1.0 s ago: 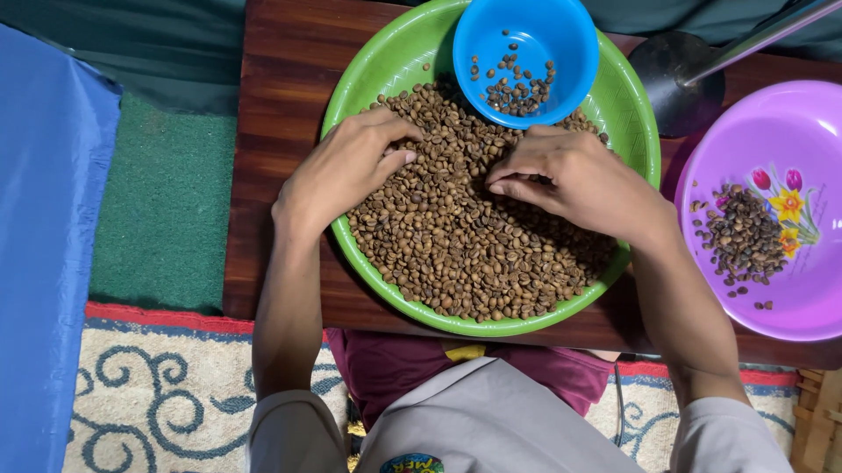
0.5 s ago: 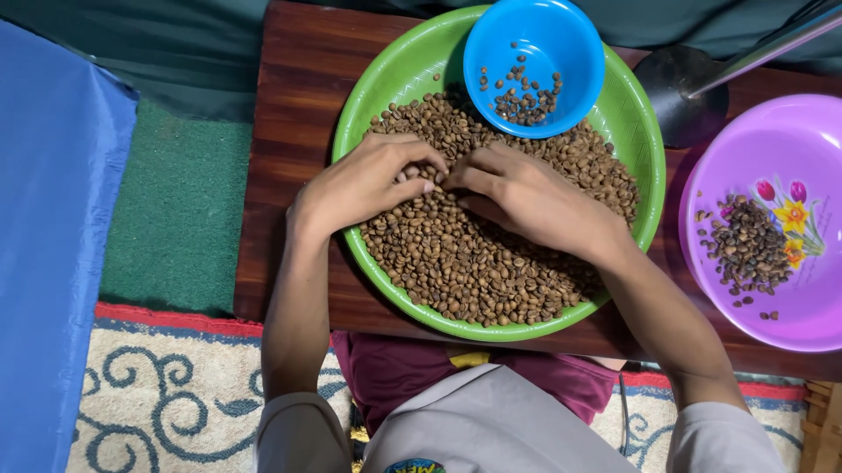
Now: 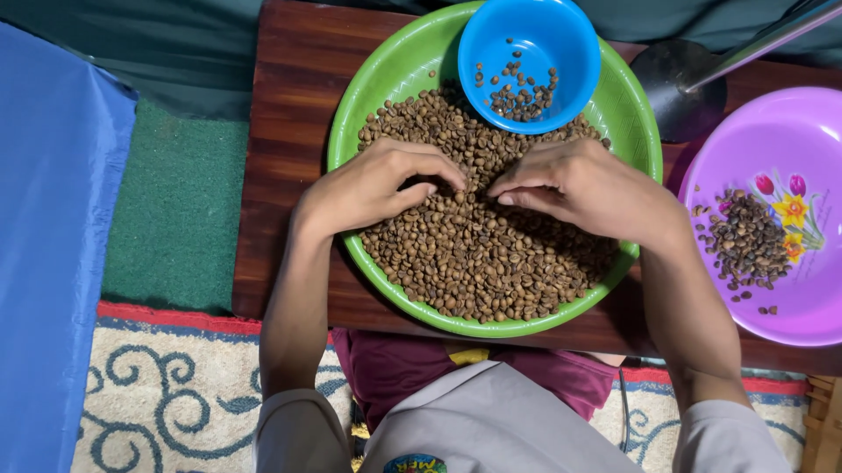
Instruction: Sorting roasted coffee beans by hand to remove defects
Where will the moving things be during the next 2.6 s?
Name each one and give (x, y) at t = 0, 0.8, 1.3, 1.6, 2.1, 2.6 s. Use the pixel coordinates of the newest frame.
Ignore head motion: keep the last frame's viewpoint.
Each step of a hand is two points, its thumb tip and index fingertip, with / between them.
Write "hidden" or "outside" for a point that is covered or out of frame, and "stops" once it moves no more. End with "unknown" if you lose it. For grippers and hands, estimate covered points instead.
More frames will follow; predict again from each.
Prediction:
left hand: (440, 190)/(467, 184) (348, 173)/(366, 140) (375, 168)/(398, 145) (444, 192)/(466, 180) (438, 184)/(468, 183) (423, 255)/(436, 232)
right hand: (499, 205)/(490, 199) (427, 171)/(428, 168) (424, 152)/(415, 138) (483, 190)/(468, 185) (491, 215)/(483, 200) (485, 250)/(468, 225)

